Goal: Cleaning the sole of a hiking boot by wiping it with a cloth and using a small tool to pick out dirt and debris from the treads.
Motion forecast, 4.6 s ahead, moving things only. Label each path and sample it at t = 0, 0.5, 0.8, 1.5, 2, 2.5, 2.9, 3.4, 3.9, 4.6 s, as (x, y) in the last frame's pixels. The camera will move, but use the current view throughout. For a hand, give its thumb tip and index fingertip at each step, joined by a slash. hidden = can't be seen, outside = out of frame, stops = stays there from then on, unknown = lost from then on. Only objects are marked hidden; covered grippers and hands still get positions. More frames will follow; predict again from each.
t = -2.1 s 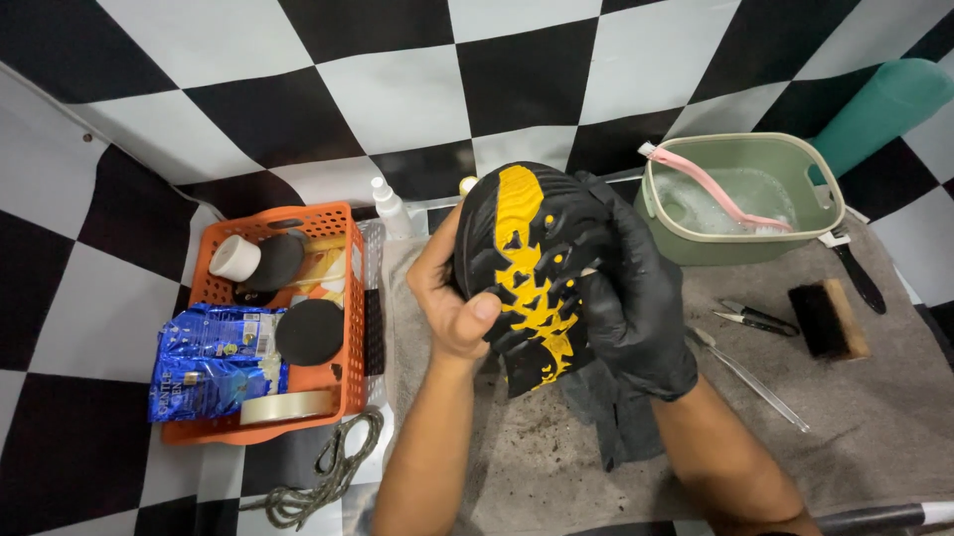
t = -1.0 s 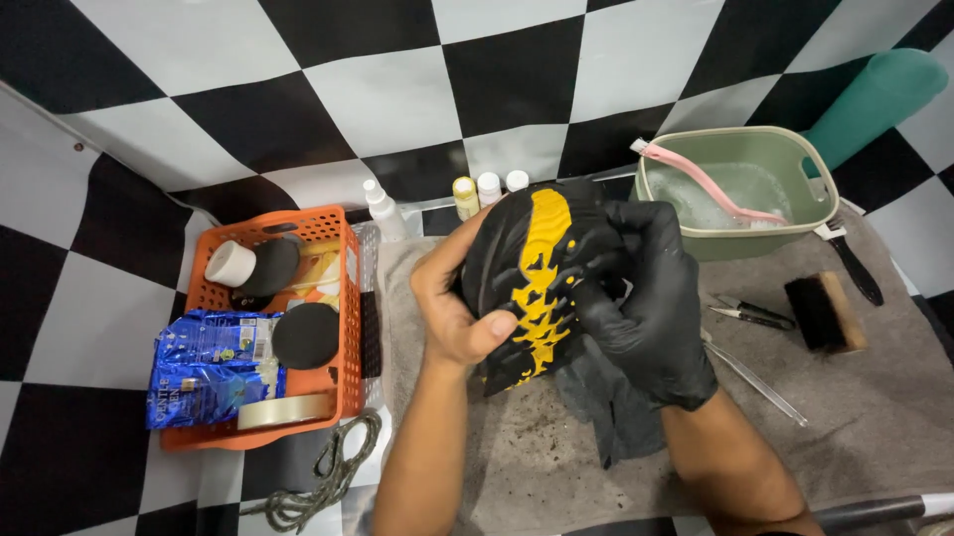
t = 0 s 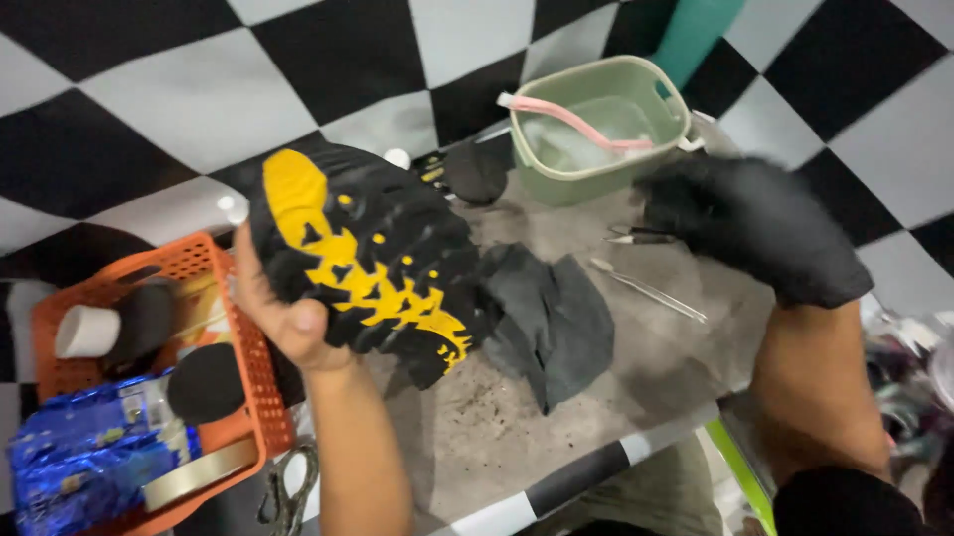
grey hiking boot with black and yellow sole: (380, 268) (375, 269) (366, 280) (368, 273) (388, 265) (355, 294) (370, 308) (356, 274) (425, 341) (439, 377)
black-handled metal thread snips: (644, 235) (640, 233) (638, 232) (514, 194) (487, 185) (472, 182) (497, 246) (541, 141) (638, 382) (560, 373)
left hand: (312, 308)/(248, 219) (303, 294)/(271, 196) (297, 307)/(274, 202) (309, 308)/(293, 201) (357, 298)/(334, 175) (321, 342)/(323, 207) (363, 360)/(348, 207) (335, 276)/(297, 176) (319, 418)/(299, 372) (338, 444)/(286, 415)
right hand: (645, 222)/(638, 184) (647, 252)/(641, 246) (635, 257)/(636, 240) (492, 218)/(511, 128) (452, 192)/(476, 179) (455, 182)/(464, 133) (457, 240)/(483, 228) (538, 136)/(539, 113) (635, 395)/(643, 363) (541, 367)/(560, 358)

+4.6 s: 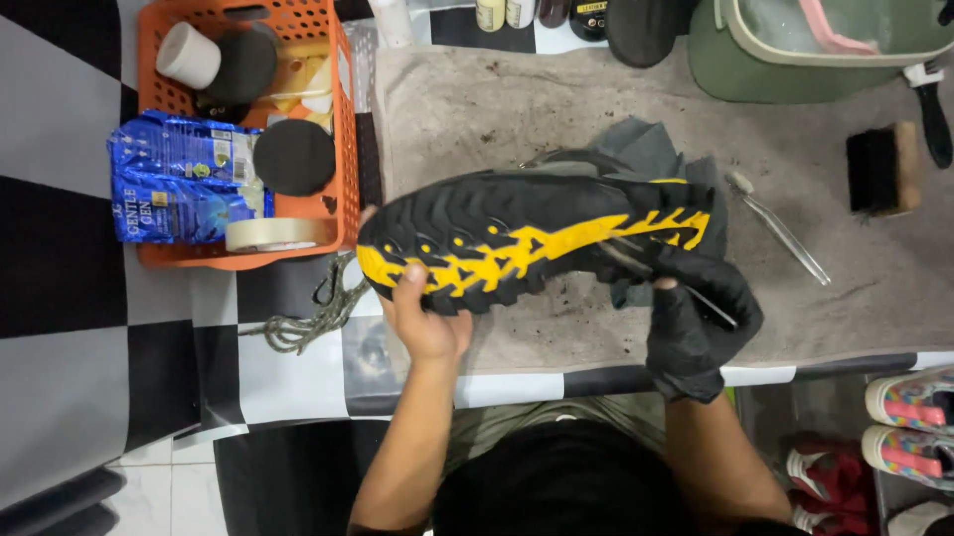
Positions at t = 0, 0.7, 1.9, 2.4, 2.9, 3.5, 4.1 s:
grey hiking boot with black and yellow sole: (537, 235) (566, 222) (566, 239) (566, 245) (570, 251) (574, 261) (576, 291)
black-handled metal thread snips: (668, 278) (764, 250) (739, 272) (741, 272) (772, 297) (775, 299) (831, 320)
left hand: (416, 261)/(372, 214) (444, 265)/(402, 209) (451, 319)/(419, 257) (451, 327)/(411, 260) (487, 334)/(433, 252) (501, 318)/(441, 252) (417, 257)/(410, 226)
right hand: (648, 266)/(671, 264) (784, 249)/(781, 245) (729, 266)/(741, 265) (754, 273)/(739, 260) (718, 289)/(784, 296) (747, 289)/(750, 274) (860, 329)/(847, 329)

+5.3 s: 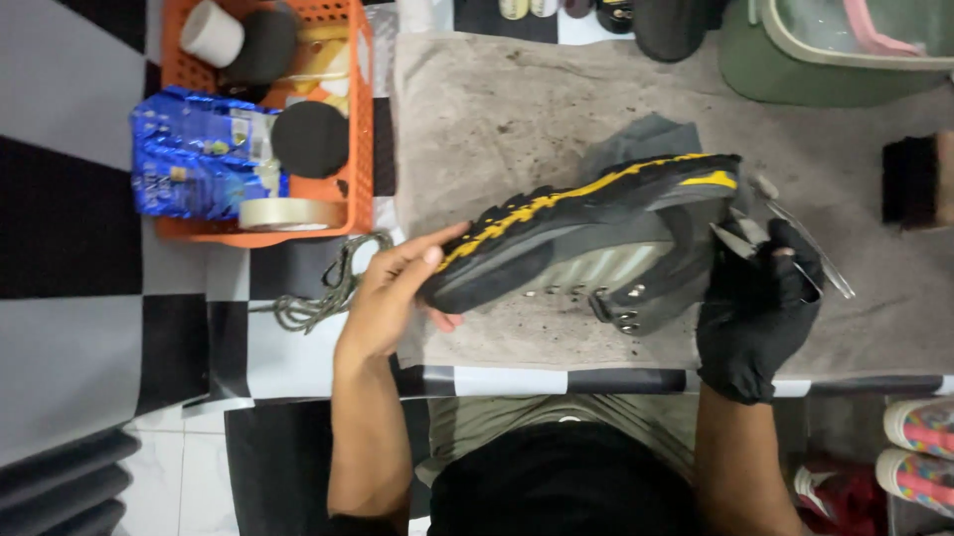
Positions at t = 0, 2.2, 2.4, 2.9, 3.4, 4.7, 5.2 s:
grey hiking boot with black and yellow sole: (596, 238) (538, 242) (540, 243) (513, 146) (519, 157) stops
black-handled metal thread snips: (768, 253) (676, 345) (690, 346) (709, 314) (678, 322) (659, 315) (649, 315)
left hand: (442, 251)/(465, 229) (596, 362)/(513, 333) (572, 364)/(563, 274) (563, 282)/(572, 240) (569, 279)/(561, 226) (574, 276)/(544, 209) (574, 275)/(542, 208)
right hand: (782, 252)/(781, 231) (738, 352)/(707, 292) (726, 348)/(725, 322) (703, 309)/(717, 305) (668, 305)/(674, 295) (609, 294)/(636, 288) (610, 303)/(632, 296)

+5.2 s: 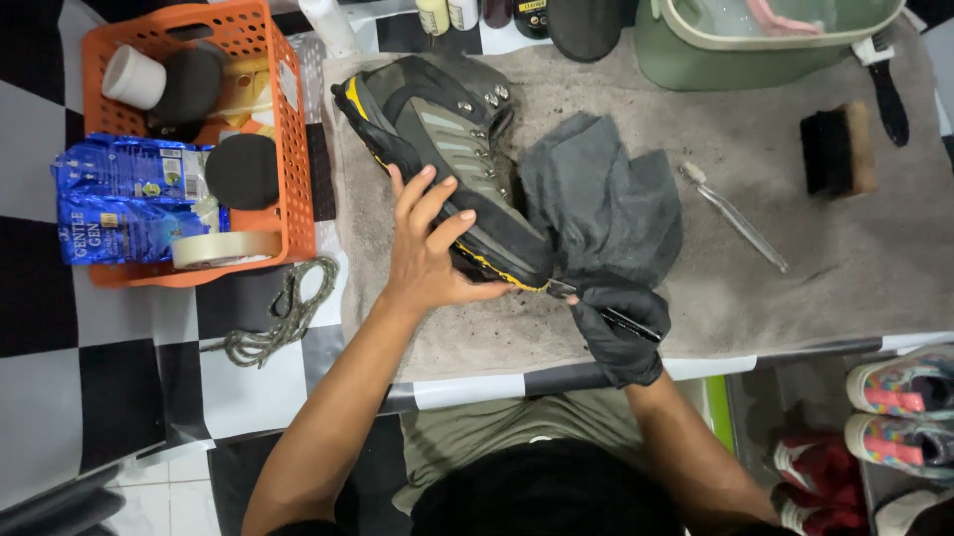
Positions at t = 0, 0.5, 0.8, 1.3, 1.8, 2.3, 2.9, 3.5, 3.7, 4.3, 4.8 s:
grey hiking boot with black and yellow sole: (450, 167) (447, 166) (436, 158) (439, 191) (469, 160) (466, 165) (448, 106) (435, 75) (442, 72) (473, 69) (447, 69)
black-handled metal thread snips: (604, 310) (610, 313) (655, 276) (691, 260) (713, 189) (670, 95) (695, 83) outside outside outside outside
left hand: (520, 278)/(475, 215) (517, 280)/(478, 218) (510, 276)/(490, 213) (538, 294)/(545, 139) (573, 267)/(573, 86) (500, 262)/(530, 83) (479, 210)/(478, 17) (464, 177)/outside (473, 170)/outside (541, 113)/outside (511, 81)/outside
right hand: (565, 302)/(586, 292) (603, 285)/(619, 272) (673, 254)/(688, 253) (683, 248)/(694, 246) (684, 188)/(742, 163) (663, 86)/(663, 72) (716, 6)/(663, 51) outside outside outside outside

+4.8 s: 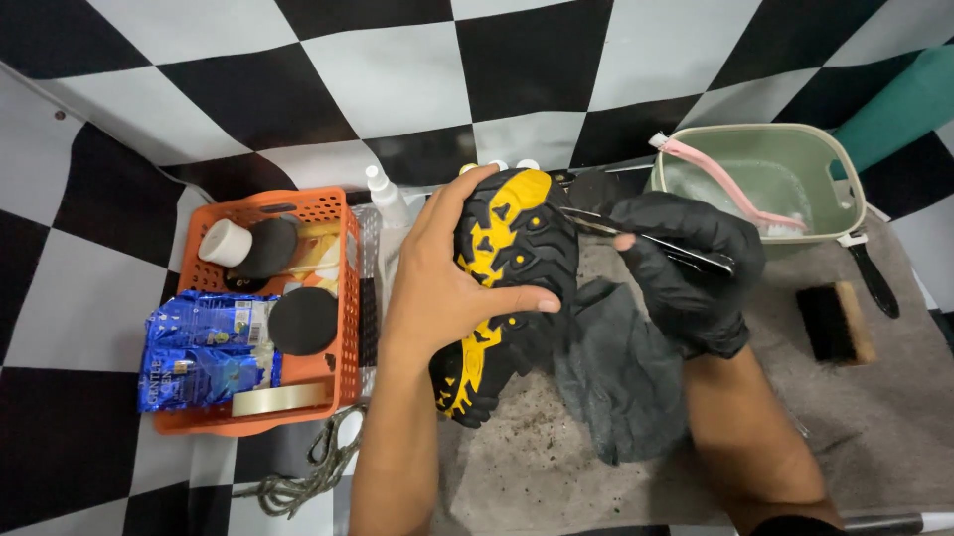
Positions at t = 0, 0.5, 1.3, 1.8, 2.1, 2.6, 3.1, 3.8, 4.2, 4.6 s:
grey hiking boot with black and yellow sole: (504, 290) (514, 291) (510, 293) (516, 294) (519, 296) (518, 297) (522, 300) (525, 304) (531, 314) (537, 319)
black-handled metal thread snips: (647, 240) (637, 241) (629, 240) (650, 253) (645, 257) (646, 252) (643, 263) (651, 261) (664, 272) (674, 288)
left hand: (555, 301)/(494, 170) (566, 299)/(497, 171) (564, 301)/(492, 172) (570, 306)/(498, 177) (572, 316)/(502, 182) (571, 319)/(501, 187) (575, 325)/(506, 189) (575, 332)/(512, 197) (577, 354)/(535, 209) (578, 374)/(556, 222)
right hand: (621, 234)/(626, 217) (604, 219)/(606, 220) (611, 226)/(613, 223) (629, 230)/(626, 236) (621, 235)/(621, 240) (622, 242)/(626, 242) (620, 247)/(611, 248) (621, 250)/(621, 244) (645, 258)/(644, 255) (659, 267)/(658, 260)

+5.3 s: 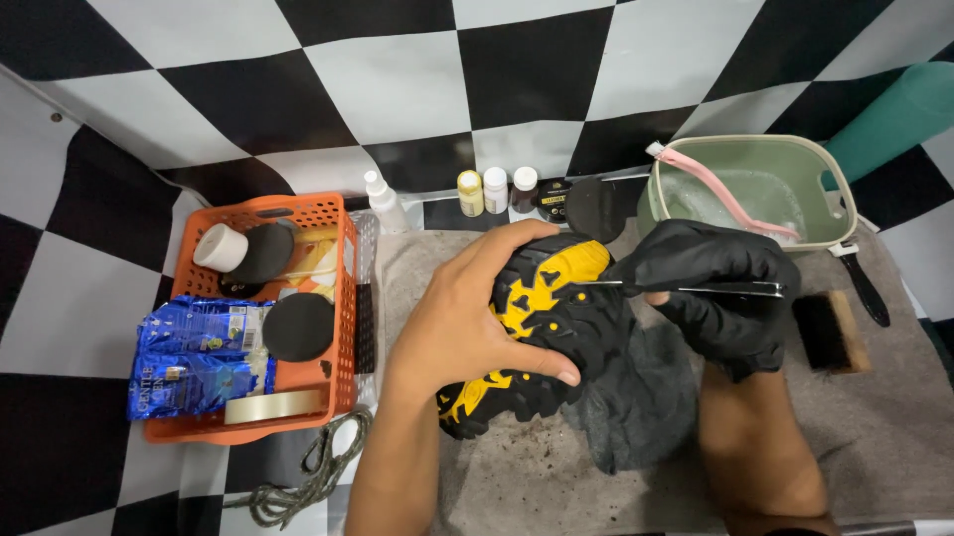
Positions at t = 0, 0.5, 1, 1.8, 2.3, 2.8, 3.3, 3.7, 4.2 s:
grey hiking boot with black and yellow sole: (537, 328) (540, 325) (540, 325) (530, 311) (539, 313) (547, 313) stops
black-handled metal thread snips: (678, 287) (668, 291) (657, 291) (647, 245) (660, 263) (656, 285) (663, 283) (663, 267) (661, 252)
left hand: (578, 378)/(555, 231) (583, 374)/(555, 228) (583, 370)/(554, 224) (574, 339)/(541, 197) (593, 334)/(547, 201) (607, 329)/(549, 202) (611, 322)/(548, 202) (612, 318)/(545, 199) (608, 314)/(539, 195)
right hand: (648, 278)/(644, 269) (640, 284)/(633, 273) (629, 288)/(619, 274) (622, 234)/(653, 207) (638, 255)/(672, 258) (635, 273)/(659, 273) (644, 258)/(664, 265) (687, 272)/(630, 235) (659, 238)/(632, 221)

